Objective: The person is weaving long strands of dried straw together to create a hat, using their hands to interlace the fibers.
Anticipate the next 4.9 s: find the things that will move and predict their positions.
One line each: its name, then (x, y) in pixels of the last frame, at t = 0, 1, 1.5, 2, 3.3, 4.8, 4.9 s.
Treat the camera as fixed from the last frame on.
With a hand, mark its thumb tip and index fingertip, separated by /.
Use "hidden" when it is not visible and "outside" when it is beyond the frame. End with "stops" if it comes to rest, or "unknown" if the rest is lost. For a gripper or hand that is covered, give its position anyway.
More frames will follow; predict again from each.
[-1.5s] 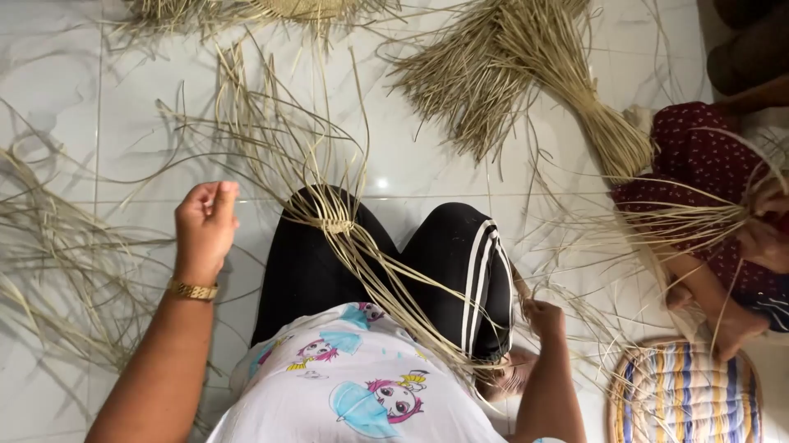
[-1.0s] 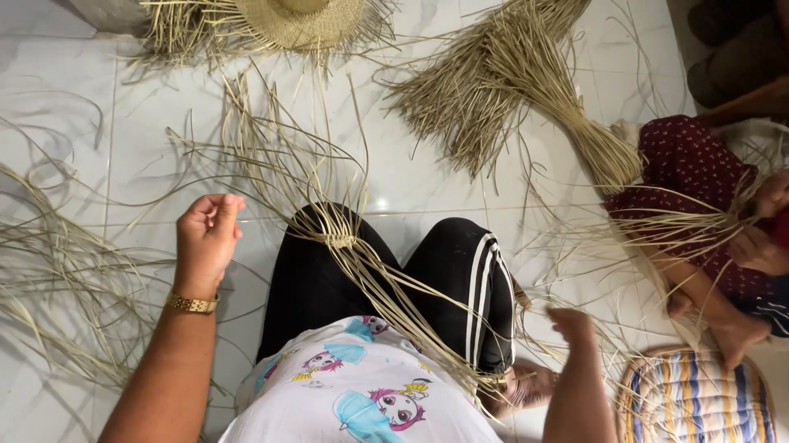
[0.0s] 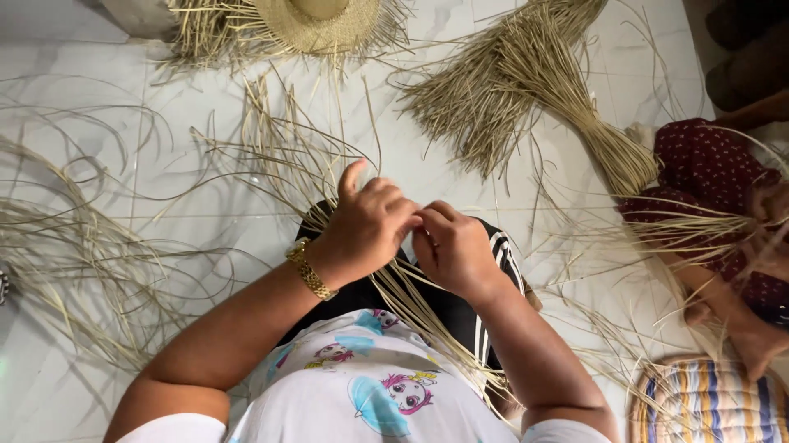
single long straw strand: (419, 214) (352, 160) (407, 144) (382, 163) (325, 187) (335, 199) (327, 202)
left hand: (423, 221)/(414, 213) (287, 162)/(292, 150) (291, 162)/(292, 164) (349, 177)/(351, 181) (225, 138)/(235, 135) (262, 157)/(273, 158) (196, 152)/(185, 155)
right hand: (419, 227)/(419, 234) (406, 185)/(400, 175) (511, 126)/(508, 121) (401, 126)/(406, 142) (411, 232)/(401, 242) (393, 237)/(391, 241) (441, 245)/(438, 251)

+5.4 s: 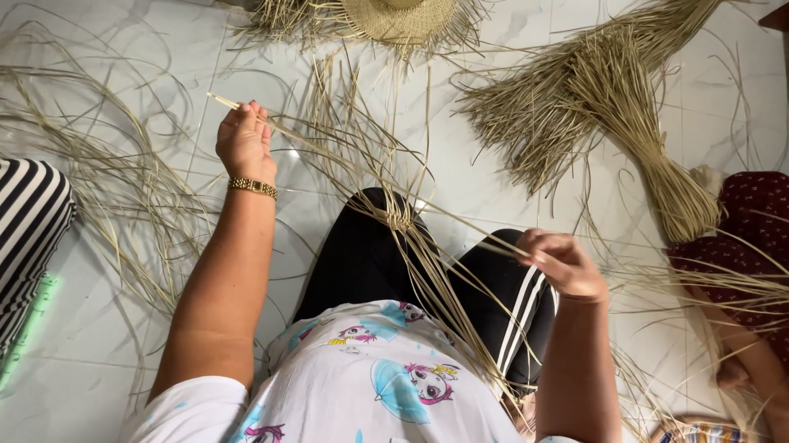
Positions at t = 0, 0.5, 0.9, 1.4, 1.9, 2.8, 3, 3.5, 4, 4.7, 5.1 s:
partly woven straw hat base with long loose ends: (399, 220) (399, 220) (394, 219) (381, 227) (378, 225) (391, 230) (390, 231) (377, 233) (384, 235) stops
single long straw strand: (388, 187) (560, 182) hidden hidden hidden hidden hidden hidden hidden hidden hidden
left hand: (252, 101)/(243, 105) (435, 202)/(440, 212) (385, 216)/(376, 215) (375, 225)/(370, 221) (373, 232)/(371, 227) (375, 230)/(375, 229) (377, 228)/(376, 227) (375, 227)/(378, 227) (383, 234)/(380, 232) (378, 230)/(378, 229) (376, 227)/(377, 228)
right hand: (531, 254)/(527, 256) (488, 158)/(465, 151) (401, 218)/(408, 225) (391, 223)/(398, 227) (371, 220)/(372, 215) (374, 242)/(387, 260) (372, 239)/(377, 247) (381, 234)/(379, 243) (385, 223)/(384, 224) (380, 247)/(385, 256) (376, 247)/(382, 250)

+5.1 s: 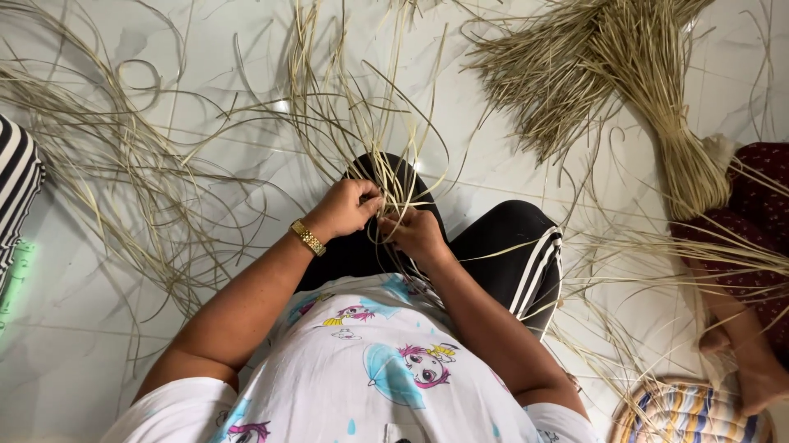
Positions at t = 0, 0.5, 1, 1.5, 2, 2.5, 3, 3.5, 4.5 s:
left hand: (379, 198)/(380, 199) (378, 205)/(381, 206) (381, 209)/(381, 207) stops
right hand: (379, 220)/(384, 223) (390, 194)/(388, 209) (384, 198)/(387, 202) (392, 197)/(395, 199) (396, 236)/(393, 233) (392, 213)/(391, 220) (389, 205)/(404, 212) (393, 233)/(391, 228) (394, 223)/(394, 225)

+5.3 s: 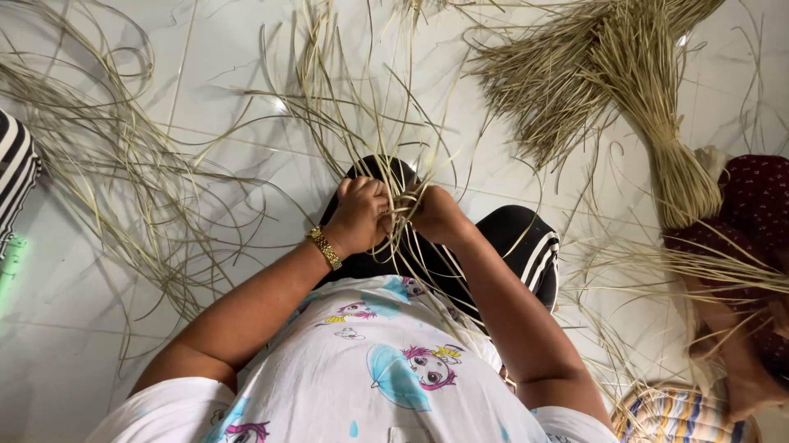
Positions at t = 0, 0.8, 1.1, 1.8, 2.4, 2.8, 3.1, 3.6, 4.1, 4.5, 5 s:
left hand: (388, 221)/(382, 217) (392, 213)/(386, 208) (391, 217)/(386, 213) (396, 222)/(385, 223) (385, 214)/(385, 209) (388, 210)/(386, 208) (388, 214)/(387, 215) (391, 215)/(381, 216) (395, 213)/(390, 210) (394, 210)/(381, 213) (397, 204)/(389, 200)
right hand: (400, 204)/(402, 201) (400, 226)/(403, 234) (404, 217)/(401, 226) (411, 212)/(409, 209) (405, 234)/(406, 236) (407, 216)/(403, 227) (398, 197)/(399, 206) (403, 214)/(408, 213) (410, 224)/(411, 230) (407, 202)/(403, 215) (410, 222)/(426, 213)

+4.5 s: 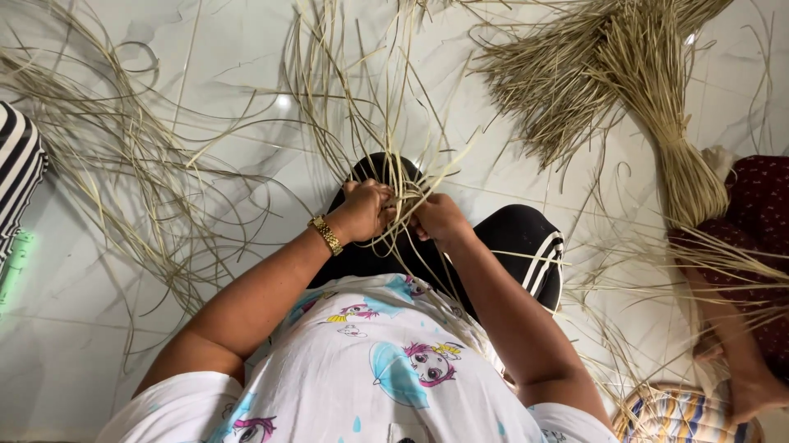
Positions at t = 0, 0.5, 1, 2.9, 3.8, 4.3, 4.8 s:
partly woven straw hat base with long loose ends: (404, 208) (407, 206) (400, 203) (401, 226) (403, 215) stops
left hand: (397, 210)/(384, 213) (400, 204)/(392, 200) (390, 186)/(368, 186) (350, 111)/(342, 120) (383, 200)/(380, 200) (378, 205)/(378, 205) (370, 202)/(375, 194)
right hand: (410, 203)/(406, 216) (413, 223)/(429, 214) (417, 221)/(420, 223) outside/(523, 435) (437, 205)/(384, 226) (517, 246)/(518, 229) (542, 326)/(539, 326)

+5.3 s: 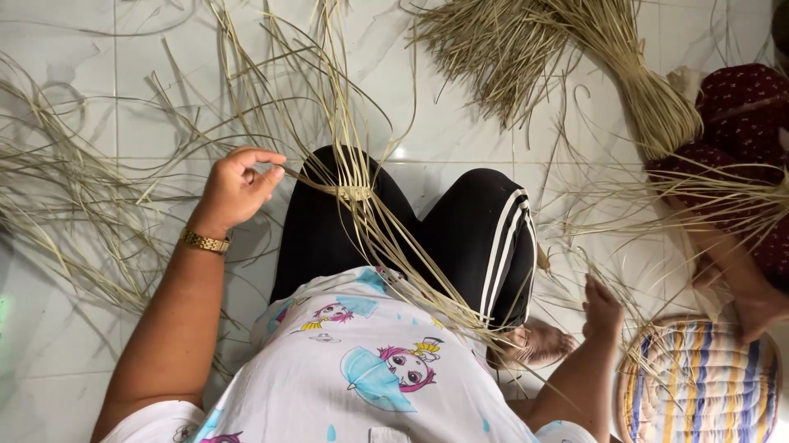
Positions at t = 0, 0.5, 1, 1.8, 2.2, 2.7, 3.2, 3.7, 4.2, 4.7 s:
single long straw strand: (604, 283) (522, 165) (448, 194) (449, 81) (466, 141) (595, 74) (368, 133) (325, 162) (337, 152) (614, 34)
left hand: (277, 170)/(282, 159) (407, 177)/(414, 178) (466, 205)/(437, 194) (380, 136)/(393, 148) (362, 107)/(365, 123) (221, 87)/(234, 83) (359, 106)/(380, 112) (168, 96)/(164, 88) (138, 85)/(145, 74) (175, 50)/(180, 48)
right hand: (586, 278)/(592, 279) (541, 204)/(536, 194) (461, 199)/(456, 193) (524, 159)/(510, 156) (547, 121)/(539, 131) outside (385, 158)/(366, 156) (458, 211)/(454, 219) (504, 206)/(503, 215) (758, 127)/(746, 109)

